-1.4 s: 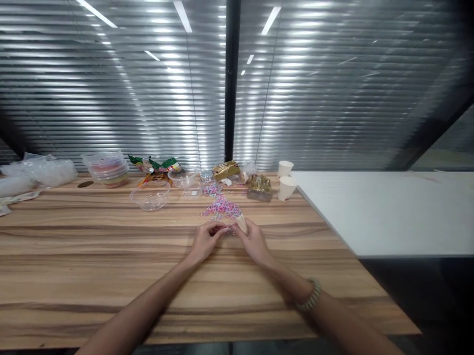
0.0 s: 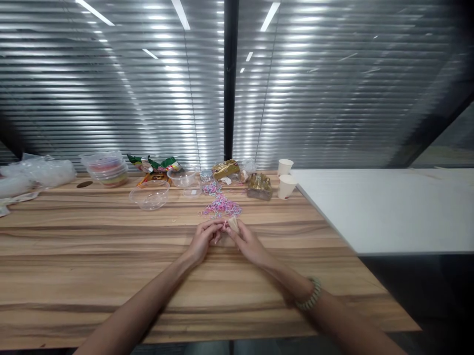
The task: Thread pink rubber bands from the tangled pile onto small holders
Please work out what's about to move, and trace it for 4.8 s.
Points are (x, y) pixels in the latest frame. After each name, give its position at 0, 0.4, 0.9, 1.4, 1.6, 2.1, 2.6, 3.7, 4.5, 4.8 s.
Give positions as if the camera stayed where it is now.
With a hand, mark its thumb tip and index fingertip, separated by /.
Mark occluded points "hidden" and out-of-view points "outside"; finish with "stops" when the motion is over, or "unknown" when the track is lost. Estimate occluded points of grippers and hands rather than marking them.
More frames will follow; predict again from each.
bundle of small beige holders: (233, 225) (230, 225) (227, 236) (226, 233) (226, 234) (233, 227) (223, 237) (239, 232) (243, 218) (241, 223)
left hand: (222, 224)/(227, 223) (226, 228)/(227, 219) (226, 233)/(228, 232) (227, 232)/(226, 233) (230, 236)/(228, 232) (230, 234)/(231, 236) (223, 224)/(224, 232) (230, 230)/(228, 232) (215, 226)/(216, 226) (222, 226)/(221, 229)
right hand: (229, 230)/(225, 229) (231, 227)/(227, 238) (229, 236)/(224, 246) (233, 239)/(227, 233) (236, 238)/(229, 232) (235, 223)/(232, 232) (230, 239)/(222, 242) (229, 232)/(228, 229) (241, 217)/(239, 224) (231, 227)/(232, 225)

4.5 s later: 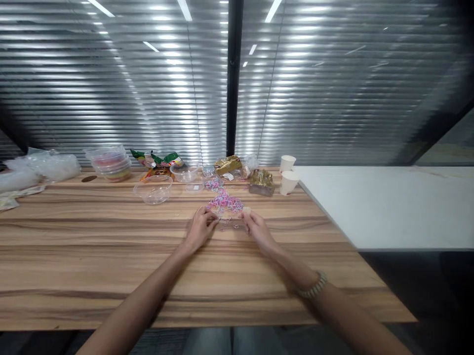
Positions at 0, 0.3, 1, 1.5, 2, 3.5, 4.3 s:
bundle of small beige holders: (246, 212) (243, 217) (248, 212) (242, 219) (244, 218) (230, 224) (236, 215)
left hand: (218, 220)/(219, 220) (225, 220)/(224, 223) (227, 219)/(226, 222) (232, 223)/(231, 225) (233, 226)/(234, 234) (232, 229)/(232, 214) (235, 228)/(235, 233)
right hand: (243, 211)/(241, 219) (234, 221)/(235, 219) (242, 216)/(242, 213) (235, 223)/(239, 228) (238, 223)/(241, 228) (234, 227)/(230, 236) (240, 215)/(240, 226)

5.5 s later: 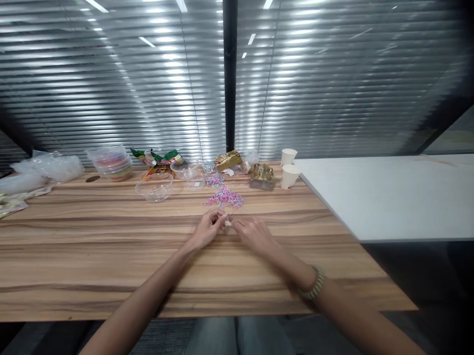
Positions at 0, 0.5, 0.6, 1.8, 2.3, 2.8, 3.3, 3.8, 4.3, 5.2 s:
bundle of small beige holders: (228, 224) (229, 227) (229, 227) (228, 219) (229, 219) (232, 216) (236, 214) (232, 213) (230, 214) (219, 204)
left hand: (228, 216)/(227, 222) (231, 220)/(230, 227) (231, 220)/(230, 228) (232, 221)/(231, 217) (228, 218)/(224, 215) (230, 221)/(228, 214) (234, 224)/(235, 220) (228, 218)/(230, 214) (226, 214)/(226, 215) (220, 209)/(216, 203)
right hand: (237, 229)/(232, 226) (238, 230)/(233, 227) (238, 230)/(233, 227) (234, 224)/(231, 224) (235, 221)/(230, 218) (236, 220)/(231, 217) (237, 214)/(236, 212) (241, 210)/(240, 212) (239, 211)/(239, 211) (351, 192)/(351, 189)

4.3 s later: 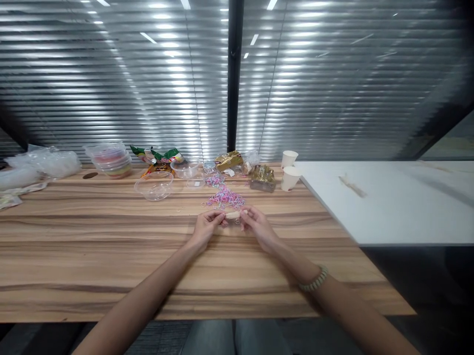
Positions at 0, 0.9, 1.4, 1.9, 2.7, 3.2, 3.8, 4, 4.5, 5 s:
bundle of small beige holders: (233, 215) (221, 205) (224, 205) (224, 204) outside outside hidden hidden hidden hidden
bundle of small beige holders: (353, 186) (353, 186) (345, 178) (338, 190) (264, 198) (216, 215) (225, 216) (229, 220) (225, 221) (224, 218)
left hand: (227, 215)/(227, 216) (221, 210)/(217, 203) (224, 214)/(220, 208) (221, 210)/(219, 207) (157, 213)/(159, 209) (214, 203)/(218, 205) (226, 214)/(229, 215) (231, 220)/(232, 220) (232, 221)/(230, 226) (229, 219)/(228, 222)
right hand: (241, 213)/(240, 212) (351, 195)/(351, 193) (343, 185)/(342, 184) (349, 200)/(340, 197) (280, 210)/(273, 204) (221, 213)/(216, 211) (233, 208)/(233, 204) (232, 210)/(232, 206) (229, 209)/(224, 208) (233, 206)/(221, 202)

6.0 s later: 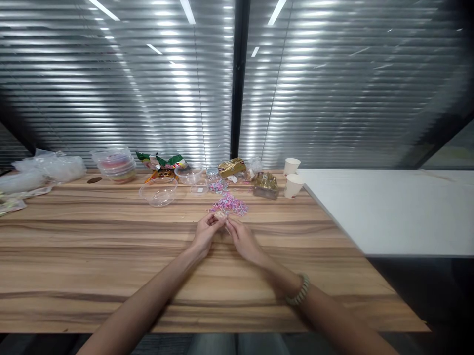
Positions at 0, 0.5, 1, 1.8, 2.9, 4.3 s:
bundle of small beige holders: (221, 217) (224, 219) (233, 214) (235, 217) (231, 216) (226, 221)
left hand: (226, 219)/(225, 216) (228, 221)/(224, 219) (209, 212)/(208, 210) (228, 219)/(226, 222) (225, 219)/(227, 214) (228, 227)/(228, 212)
right hand: (227, 224)/(218, 222) (230, 231)/(222, 220) (238, 219)/(231, 219) (228, 221)/(228, 220) (235, 215)/(232, 225) (229, 221)/(229, 232)

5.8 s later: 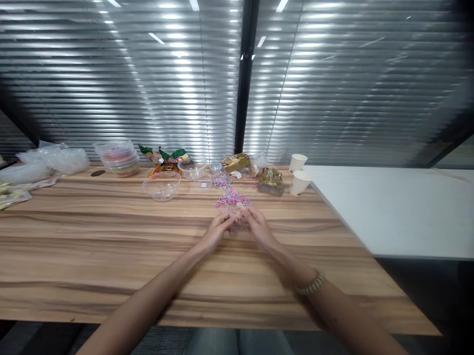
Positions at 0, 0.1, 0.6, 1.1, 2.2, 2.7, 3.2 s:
left hand: (236, 218)/(238, 224) (232, 215)/(235, 221) (235, 217)/(236, 223) (232, 215)/(231, 213) (232, 219)/(232, 224) (233, 216)/(232, 225) (228, 216)/(228, 206)
right hand: (241, 210)/(240, 221) (239, 213)/(236, 222) (241, 216)/(236, 219) (236, 218)/(233, 209) (234, 220)/(238, 224) (238, 213)/(238, 217) (238, 214)/(234, 224)

